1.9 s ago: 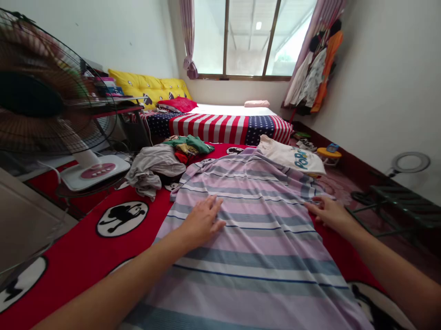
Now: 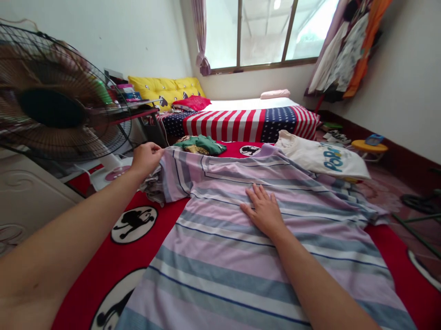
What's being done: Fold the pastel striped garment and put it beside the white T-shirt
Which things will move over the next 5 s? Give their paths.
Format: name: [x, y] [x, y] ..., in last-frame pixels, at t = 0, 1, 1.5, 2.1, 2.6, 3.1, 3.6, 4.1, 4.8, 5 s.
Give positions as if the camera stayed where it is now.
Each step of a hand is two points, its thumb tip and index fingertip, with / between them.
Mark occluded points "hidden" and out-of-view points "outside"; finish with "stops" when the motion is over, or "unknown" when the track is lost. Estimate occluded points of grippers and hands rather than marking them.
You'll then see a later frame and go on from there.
pastel striped polo shirt: [255, 238] [255, 238] [256, 237] [259, 247] [247, 243] [246, 226] [244, 225] [246, 227] [260, 236] [261, 236]
left hand: [166, 150]/[163, 152] [223, 161]/[223, 157] [234, 172]/[234, 169] [227, 197]/[231, 196] [229, 199]/[236, 196] [210, 160]/[210, 159] [216, 165]/[221, 160] [230, 175]/[237, 171] [194, 207]/[198, 208] [185, 206]/[189, 209]

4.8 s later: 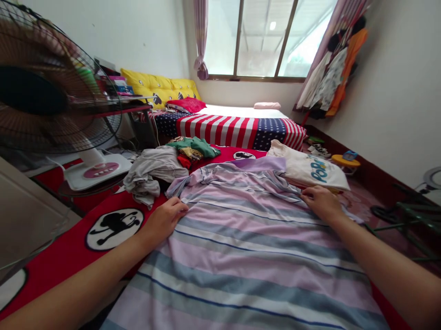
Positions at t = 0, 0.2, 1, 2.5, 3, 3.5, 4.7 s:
pastel striped polo shirt: [252, 243] [253, 243] [252, 263] [229, 255] [238, 254] [272, 278] [285, 295]
left hand: [185, 211]/[190, 213] [176, 210]/[180, 214] [151, 272]/[145, 270] outside/[149, 310] [165, 314]/[181, 301] outside/[249, 319] outside
right hand: [300, 195]/[301, 194] [313, 188]/[314, 190] [288, 279]/[281, 258] [208, 169]/[209, 171] [224, 148]/[224, 145] unknown

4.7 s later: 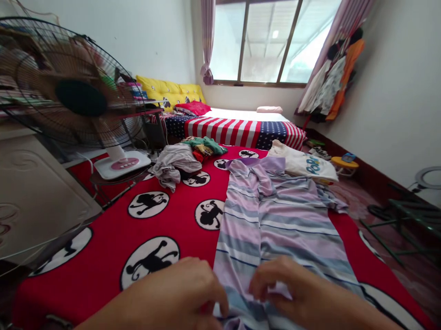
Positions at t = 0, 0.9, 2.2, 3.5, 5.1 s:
pastel striped polo shirt: [279, 234] [275, 220] [271, 216] [282, 247] [276, 232]
left hand: [224, 325]/[228, 321] [254, 203]/[248, 188] [254, 203]/[246, 186] [254, 202]/[247, 187] [269, 216]/[267, 204]
right hand: [274, 292]/[256, 297] [287, 177]/[285, 171] [236, 171]/[235, 166] unknown

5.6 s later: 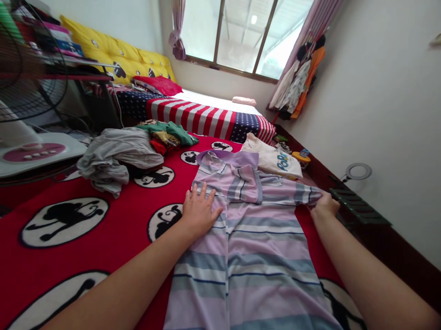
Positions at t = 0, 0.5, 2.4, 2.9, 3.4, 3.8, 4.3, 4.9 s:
pastel striped polo shirt: [245, 237] [242, 247] [237, 257] [225, 253] [228, 262] [228, 276] [229, 277] [228, 254]
left hand: [222, 207]/[214, 190] [222, 208]/[229, 198] [232, 185]/[236, 181] [225, 168]/[231, 165] [218, 185]/[225, 178] [270, 310]/[278, 269] outside/[271, 263] [259, 294]/[266, 262]

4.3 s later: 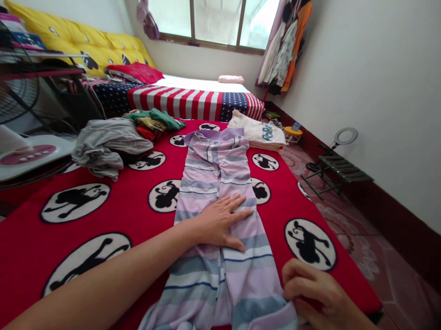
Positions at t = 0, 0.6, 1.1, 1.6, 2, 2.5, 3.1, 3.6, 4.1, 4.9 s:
pastel striped polo shirt: [219, 225] [217, 209] [220, 198] [221, 193] stops
left hand: [246, 255]/[254, 212] [241, 229]/[248, 210] [246, 182]/[244, 163] [246, 193]/[248, 176] [219, 157]/[223, 156] [196, 152]/[187, 140] [218, 161]/[215, 146] [196, 144]/[199, 142] [210, 150]/[207, 152] [217, 156]/[215, 165]
right hand: [291, 296]/[291, 309] [269, 212]/[267, 213] [245, 139]/[246, 138] [236, 139]/[237, 135] [221, 147]/[216, 147] [204, 148]/[202, 147] [229, 133]/[224, 132] [217, 141]/[210, 136] [213, 153]/[209, 148] [213, 147]/[212, 147]

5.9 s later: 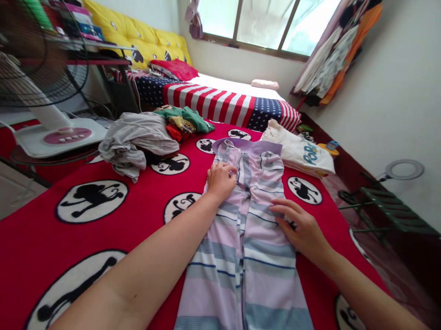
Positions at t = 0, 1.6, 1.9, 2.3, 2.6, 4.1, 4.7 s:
pastel striped polo shirt: [243, 229] outside [251, 226] [247, 222] [248, 223] [240, 269] [241, 248]

